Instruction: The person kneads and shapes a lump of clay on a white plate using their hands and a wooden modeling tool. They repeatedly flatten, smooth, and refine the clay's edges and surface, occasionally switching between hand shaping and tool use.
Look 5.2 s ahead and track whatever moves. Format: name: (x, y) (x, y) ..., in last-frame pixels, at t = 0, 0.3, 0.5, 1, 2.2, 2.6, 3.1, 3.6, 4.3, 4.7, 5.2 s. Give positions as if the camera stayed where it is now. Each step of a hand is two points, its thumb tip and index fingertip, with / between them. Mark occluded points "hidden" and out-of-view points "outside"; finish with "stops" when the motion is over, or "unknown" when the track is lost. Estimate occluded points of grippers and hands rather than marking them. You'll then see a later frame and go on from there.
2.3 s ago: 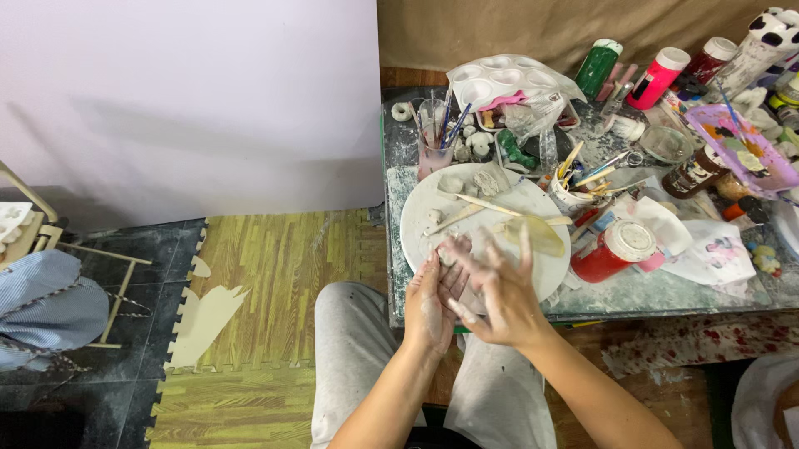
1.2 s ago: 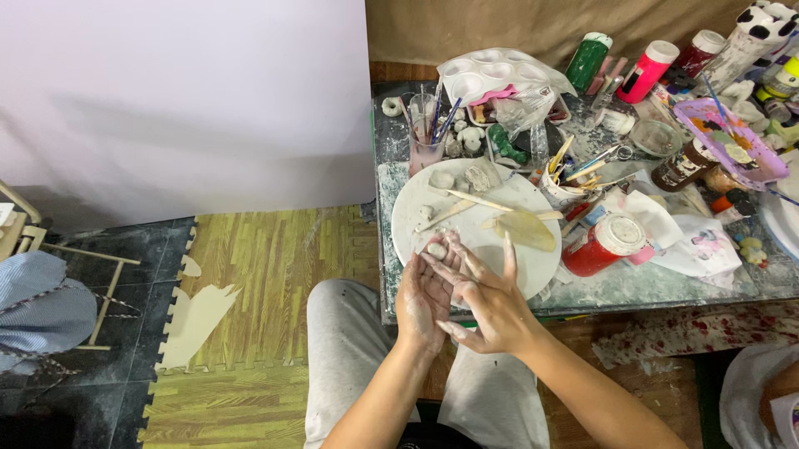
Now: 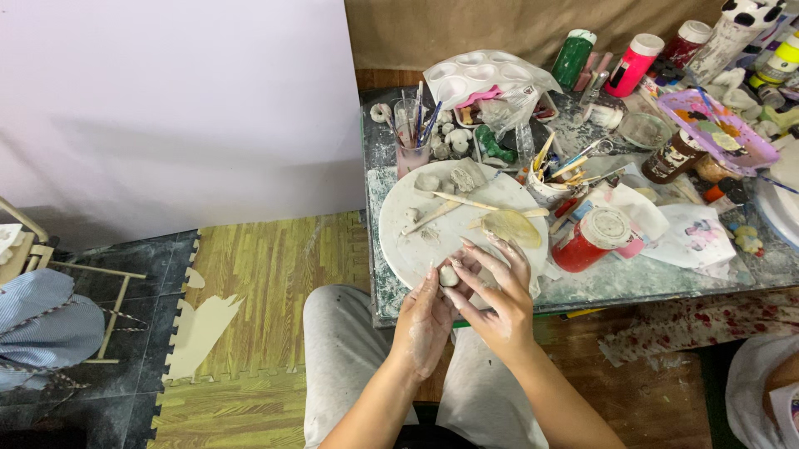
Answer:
small clay ball: (448, 276) (457, 288) (446, 287) (427, 274) (436, 285) (437, 271) (430, 271) (414, 278) (449, 245) (462, 243) (472, 251)
left hand: (431, 273)/(458, 261) (442, 281)/(464, 286) (432, 283)/(437, 268) (415, 281)/(420, 264) (436, 310)/(409, 268) (435, 305)/(406, 263) (438, 282)/(427, 248) (434, 277)/(425, 242) (467, 250)/(463, 213) (471, 257)/(465, 217) (456, 240)/(463, 216)
right hand: (449, 289)/(456, 266) (456, 302)/(464, 278) (445, 303)/(450, 280) (433, 292)/(437, 272) (445, 320)/(440, 269) (472, 301)/(471, 262) (526, 296)/(540, 270) (528, 300)/(539, 280) (498, 243)/(501, 220) (507, 246)/(504, 226) (500, 272)/(491, 251)

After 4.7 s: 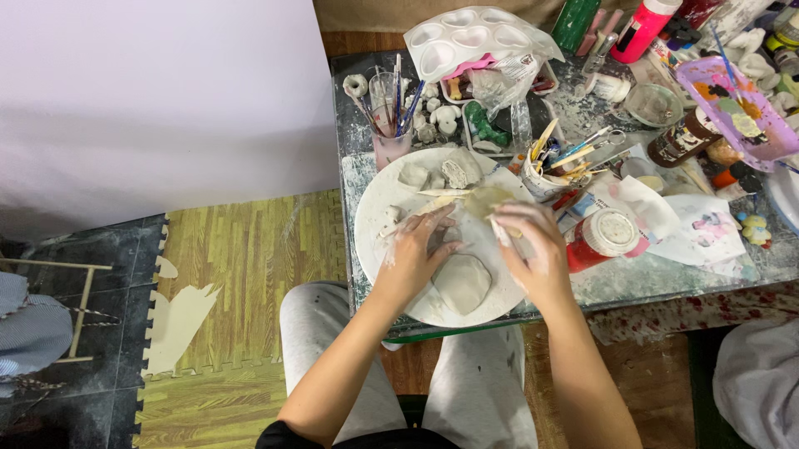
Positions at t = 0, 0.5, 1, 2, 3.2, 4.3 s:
small clay ball: (449, 236) (460, 246) (461, 246) (459, 245) (413, 298) (413, 298)
left hand: (459, 249)/(452, 205) (443, 234)/(450, 206) (448, 238)/(455, 208) (457, 245)/(454, 217) (450, 247)/(447, 213) (388, 255)/(388, 231)
right hand: (498, 236)/(495, 216) (490, 266)/(481, 244) (477, 278)/(479, 252) (494, 275)/(503, 253) (493, 267)/(502, 249) (428, 288)/(427, 272)

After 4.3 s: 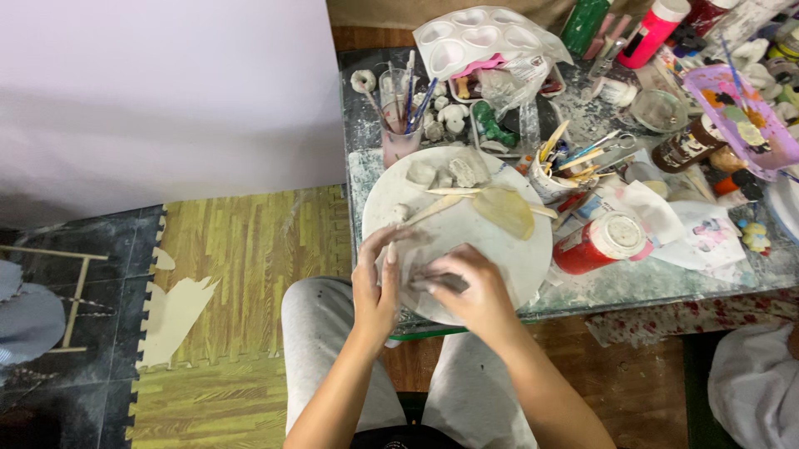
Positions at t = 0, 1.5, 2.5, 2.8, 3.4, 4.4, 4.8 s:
wooden modeling tool with angled tip: (479, 192) (479, 192) (543, 196) (574, 194) (495, 273) (487, 300) (457, 306)
left hand: (392, 252)/(392, 228) (418, 229)/(415, 198) (448, 245)/(453, 210) (422, 289)/(409, 240) (421, 272)/(411, 237) (431, 295)/(416, 260) (429, 284)/(423, 263)
right hand: (430, 286)/(430, 270) (498, 210)/(511, 174) (554, 200)/(555, 194) (611, 200)/(604, 182) (550, 259)/(541, 242) (496, 288)/(504, 282) (476, 305)/(468, 274)

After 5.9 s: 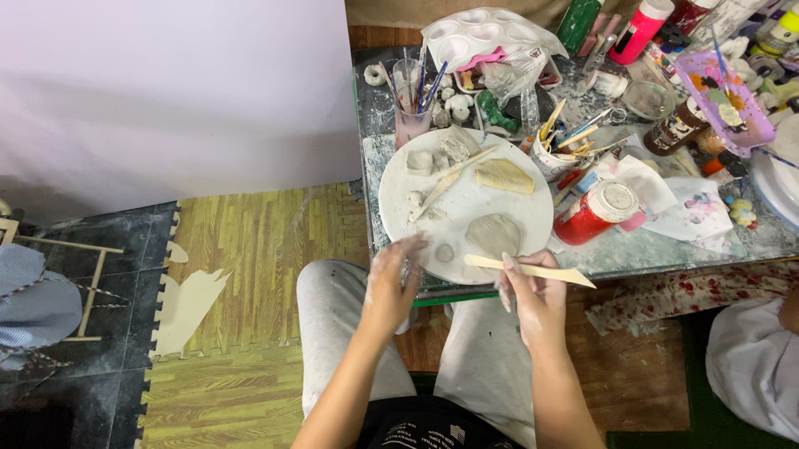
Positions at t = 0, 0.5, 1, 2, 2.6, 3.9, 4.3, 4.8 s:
small clay ball: (444, 253) (461, 260) (460, 255) (463, 257) (462, 260) (469, 260) (462, 260) (454, 260)
wooden modeling tool with angled tip: (529, 269) (515, 270) (514, 264) (523, 262) (514, 277) (513, 280) (525, 274) (496, 267)
left hand: (420, 262)/(422, 235) (448, 280)/(452, 248) (447, 281)/(437, 234) (469, 265)/(459, 231) (466, 272)/(462, 237) (473, 282)/(465, 245) (463, 268)/(466, 244) (456, 269)/(447, 234)
right hand: (507, 261)/(514, 268) (498, 263)/(504, 266) (504, 254)/(503, 262) (514, 253)/(515, 255) (505, 270)/(506, 273) (504, 276)/(503, 278) (521, 268)/(518, 271) (485, 261)/(482, 264)

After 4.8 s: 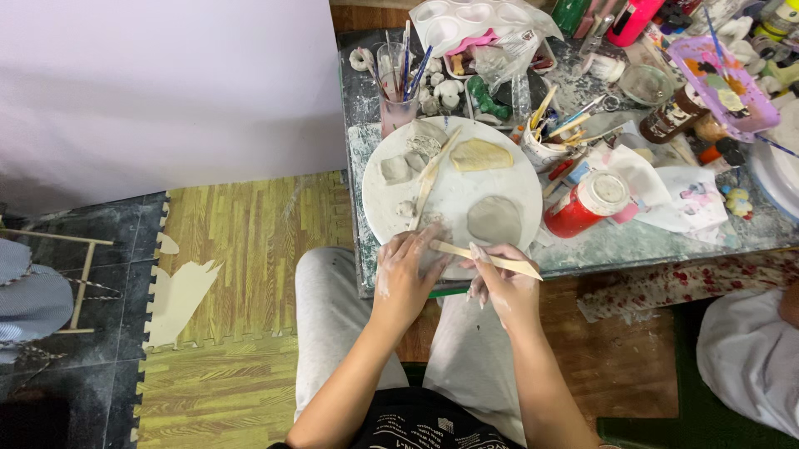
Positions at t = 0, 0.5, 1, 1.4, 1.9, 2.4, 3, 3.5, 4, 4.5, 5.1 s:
small clay ball: (443, 252) (445, 256) hidden hidden hidden hidden (459, 231) (466, 236) stops
wooden modeling tool with angled tip: (487, 258) (501, 271) (509, 272) (535, 273) (541, 276) (528, 271) (509, 259) (514, 255) (535, 261) (510, 259) (511, 270)
left hand: (445, 261)/(436, 226) (443, 269)/(437, 235) (445, 281)/(441, 241) (457, 281)/(449, 243) (473, 285)/(459, 242) (467, 277)/(454, 233) (476, 281)/(459, 232) (477, 281)/(457, 229) (480, 284)/(458, 228) (479, 280)/(449, 223) (481, 281)/(450, 225)
right hand: (476, 252)/(472, 255) (493, 264)/(492, 267) (504, 262)/(499, 267) (534, 264)/(530, 268) (538, 263)/(536, 271) (519, 264)/(517, 258) (497, 248)/(497, 249) (503, 246)/(502, 249) (520, 249)/(518, 252) (504, 253)/(502, 255) (501, 263)/(499, 260)

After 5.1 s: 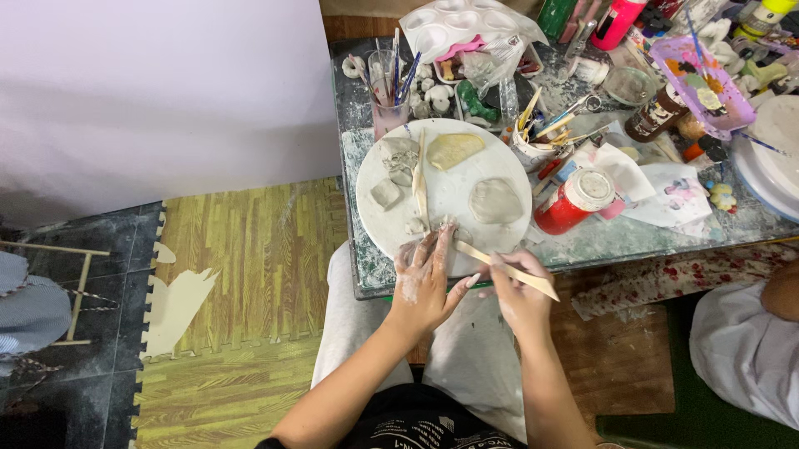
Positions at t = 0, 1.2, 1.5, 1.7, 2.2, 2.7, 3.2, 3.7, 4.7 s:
wooden modeling tool with angled tip: (506, 269) (531, 263) (522, 261) (521, 258) (517, 258) (515, 252) (513, 257) (515, 264) (522, 249)
left hand: (476, 281)/(444, 226) (471, 274)/(446, 223) (470, 268)/(450, 213) (471, 263)/(463, 217) (464, 264)/(462, 223) (468, 265)/(452, 221) stops
right hand: (495, 262)/(493, 260) (514, 252)/(516, 255) (507, 255)/(508, 254) (506, 251)/(507, 254) (507, 250)/(508, 251) (497, 246)/(498, 244) (498, 249)/(498, 250) (504, 258)/(506, 257) (505, 244)/(503, 245)

